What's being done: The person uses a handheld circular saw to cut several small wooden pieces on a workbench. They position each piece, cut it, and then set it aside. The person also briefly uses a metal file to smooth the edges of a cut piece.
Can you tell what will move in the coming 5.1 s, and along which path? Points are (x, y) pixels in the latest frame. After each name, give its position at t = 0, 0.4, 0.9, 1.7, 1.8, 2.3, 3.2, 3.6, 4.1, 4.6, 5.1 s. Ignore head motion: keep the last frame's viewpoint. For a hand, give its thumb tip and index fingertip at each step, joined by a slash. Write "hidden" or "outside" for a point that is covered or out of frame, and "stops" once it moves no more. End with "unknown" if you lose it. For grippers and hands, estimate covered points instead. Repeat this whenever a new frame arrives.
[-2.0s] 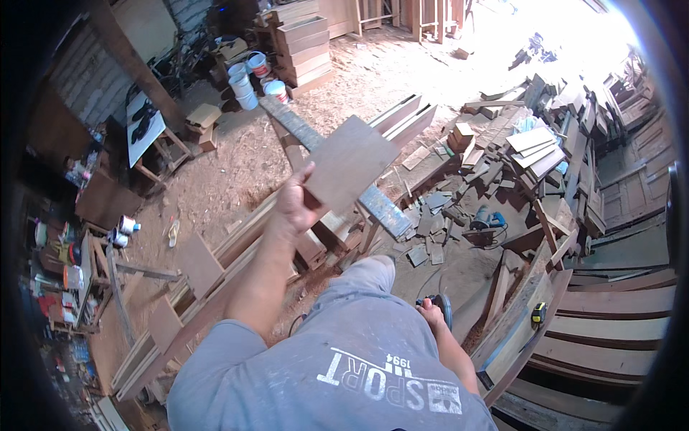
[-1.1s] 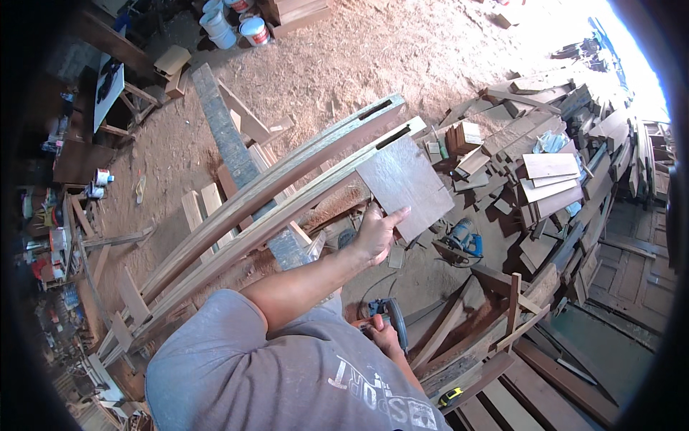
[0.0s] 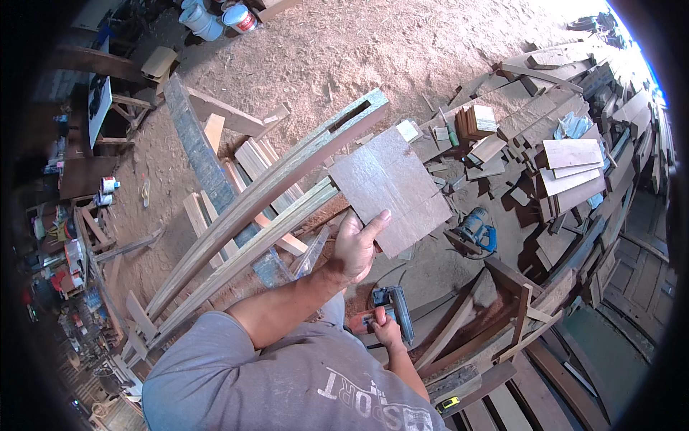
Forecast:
red handheld circular saw: (382, 315) (384, 312) (387, 315) (394, 314) (394, 314) (400, 317) stops
square wooden panel: (390, 191) (391, 191) (391, 191) (404, 185) (406, 184) (417, 196) (409, 203) stops
left hand: (384, 214)/(387, 200) (387, 213)/(390, 201) (391, 212)/(392, 201) (401, 205)/(400, 194) (401, 204)/(399, 194) (411, 222)/(406, 210) (406, 228)/(406, 219) (409, 226)/(407, 214) (407, 224)/(407, 212) (408, 230)/(406, 218) (407, 227)/(408, 219)
right hand: (371, 323)/(381, 319) (374, 317)/(384, 315) (376, 321)/(386, 316) (383, 320)/(394, 315) (384, 320)/(396, 315) (383, 320)/(394, 317) (379, 321)/(391, 316) stops

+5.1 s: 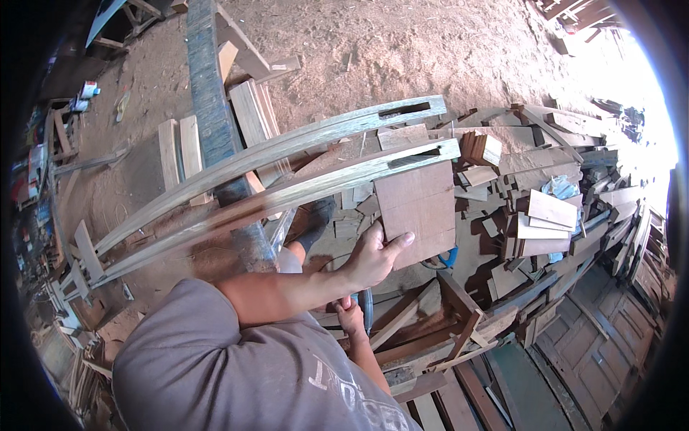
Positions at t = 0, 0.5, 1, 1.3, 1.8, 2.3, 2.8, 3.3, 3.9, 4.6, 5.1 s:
red handheld circular saw: (356, 306) (354, 306) (348, 305) (341, 301) (323, 312) (301, 322) (281, 321) (266, 316) (287, 316) (317, 306) (317, 307)
square wooden panel: (417, 211) (417, 210) (417, 208) (419, 202) (335, 274) (175, 292) (148, 262) (152, 224) (146, 213) (174, 185) (218, 203)
left hand: (409, 234)/(408, 225) (410, 232)/(408, 219) (409, 232)/(407, 218) (409, 230)/(409, 212) (269, 338)/(285, 313) (133, 347)/(131, 322) (103, 299)/(104, 275) (109, 256)/(113, 235) (107, 244)/(107, 224) (141, 189)/(147, 168) (208, 230)/(201, 195)
right hand: (335, 302)/(343, 301) (334, 306)/(344, 303) (332, 306)/(341, 304) (329, 305)/(338, 304) (306, 314)/(313, 312) (284, 320)/(293, 318) (266, 318)/(273, 316) (251, 317)/(267, 313) (270, 314)/(274, 316) (270, 276)/(283, 270) (271, 271)/(286, 267)

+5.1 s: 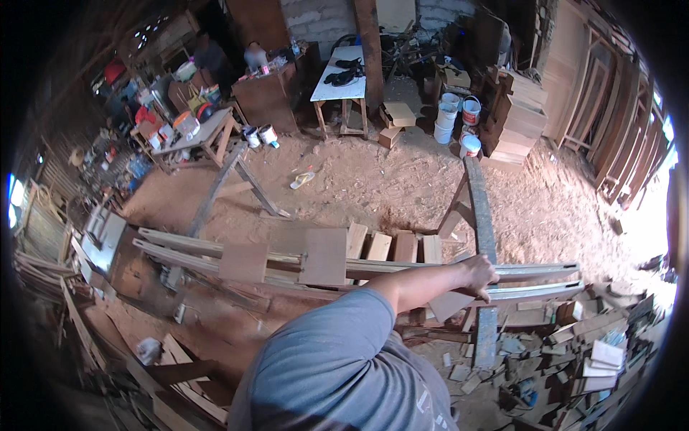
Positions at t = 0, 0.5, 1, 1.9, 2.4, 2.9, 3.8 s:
red handheld circular saw: (454, 411) (448, 415) (445, 413) (463, 391) (459, 387) (459, 400) (447, 406)
square wooden panel: (452, 301) (467, 286) (474, 289) stops
square wooden panel: (324, 256) (324, 256) (324, 256) (328, 249) (332, 249) (331, 250) (441, 294)
left hand: (484, 303)/(485, 282) (459, 322)/(464, 276) (453, 313)/(470, 281) (353, 270)/(316, 248) (350, 277)/(314, 248) (345, 275)/(317, 249) (451, 312)/(467, 279)
right hand: (436, 372)/(443, 375) (435, 397)/(441, 399) (433, 405)/(435, 410) (442, 382)/(447, 384) (441, 385)/(446, 387) (440, 389)/(444, 392) (433, 399)/(434, 402)

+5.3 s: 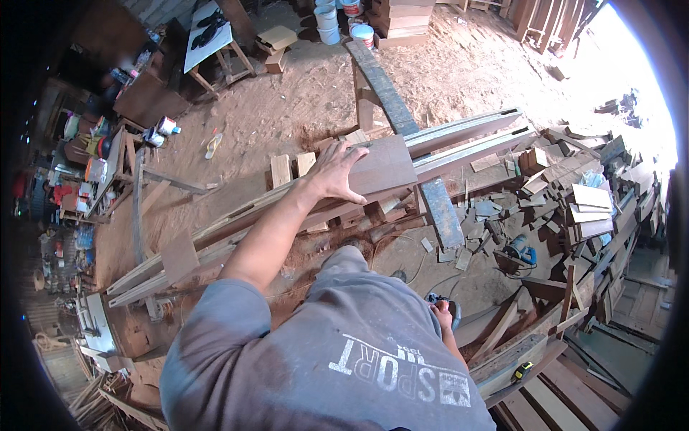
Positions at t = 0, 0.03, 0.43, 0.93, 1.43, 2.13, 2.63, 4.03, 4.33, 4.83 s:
red handheld circular saw: (444, 309) (444, 310) (445, 316) (445, 317) (443, 317) (450, 304) (483, 294) (405, 203) (406, 204) (405, 197)
square wooden panel: (379, 166) (378, 167) (378, 160) (393, 166) (384, 157) (393, 146) (395, 149) (381, 183) stops
left hand: (362, 201)/(368, 151) (359, 202)/(365, 152) (366, 181)/(367, 146) (371, 162)/(371, 145) (366, 140)/(359, 126) (374, 148)/(370, 137) (377, 153)/(372, 140) (383, 181)/(387, 166) (383, 181)/(386, 166) (384, 192)/(388, 174)
right hand: (431, 303)/(434, 305) (432, 303)/(434, 306) (434, 310)/(439, 311) (433, 312)/(437, 315) (431, 312)/(434, 314) (460, 303)/(458, 300) (498, 305)/(498, 290) (429, 222)/(437, 215) (424, 218)/(441, 205) (428, 212)/(440, 207)

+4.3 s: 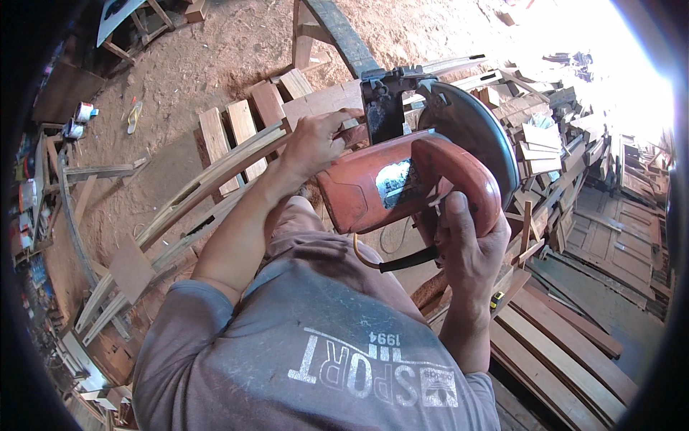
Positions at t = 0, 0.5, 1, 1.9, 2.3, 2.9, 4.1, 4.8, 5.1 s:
red handheld circular saw: (418, 172) (421, 166) (421, 152) (458, 234) (453, 242) (453, 241) (458, 211) (417, 181) (416, 180)
square wooden panel: (355, 135) (356, 139) (351, 129) (345, 89) (342, 111) (353, 112) (369, 126) (356, 136) (356, 136)
left hand: (359, 134)/(360, 115) (360, 146)/(365, 124) (359, 154)/(367, 139) (319, 101)/(313, 91) (390, 190)/(388, 178) (338, 166)/(358, 100) (358, 126)/(359, 107) (353, 137)/(362, 122) (348, 140)/(358, 125)
right hand: (449, 193)/(453, 172) (460, 191)/(457, 177) (456, 174)/(452, 164) (478, 246)/(469, 234) (474, 248)/(466, 239) (472, 246)/(467, 235) (479, 239)/(477, 223) (440, 212)/(445, 195) (441, 210)/(445, 192)

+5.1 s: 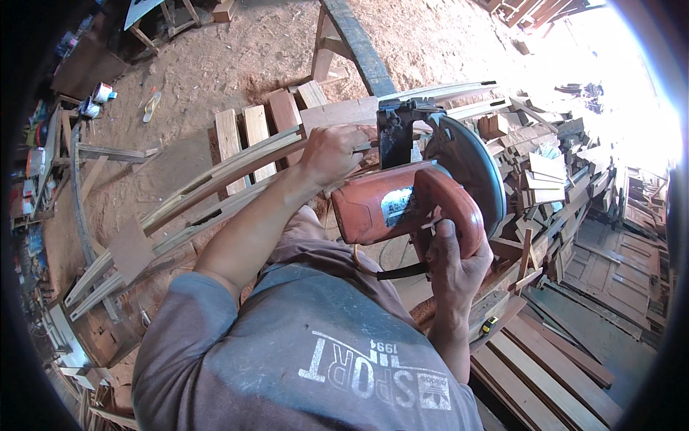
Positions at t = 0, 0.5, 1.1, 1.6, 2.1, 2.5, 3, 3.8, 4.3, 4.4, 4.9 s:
red handheld circular saw: (420, 192) (422, 171) (458, 240) (450, 265) (458, 242) (439, 206) (421, 189) (420, 181) (431, 175) (446, 200) (462, 254)
square wooden panel: (367, 148) (368, 139) (368, 123) (363, 132) (388, 121) (364, 136) (363, 149) (363, 150) (365, 141) (369, 127) (371, 140)
left hand: (359, 152)/(369, 138) (363, 156)/(370, 145) (356, 112)/(341, 95) (345, 170)/(360, 123) (365, 126)/(366, 109) (361, 133)/(357, 118) (355, 149)/(371, 131) (359, 161)/(370, 142) (364, 150)/(366, 135) (365, 130)/(361, 117) (397, 207)/(388, 197)
right hand: (441, 221)/(446, 206) (448, 195)/(449, 182) (475, 261)/(474, 244) (466, 273)/(461, 264) (478, 257)/(475, 242) (463, 231)/(464, 215) (456, 212)/(450, 206) (457, 203)/(451, 199) (473, 201)/(464, 187) (486, 234)/(475, 216) (485, 262)/(477, 253)

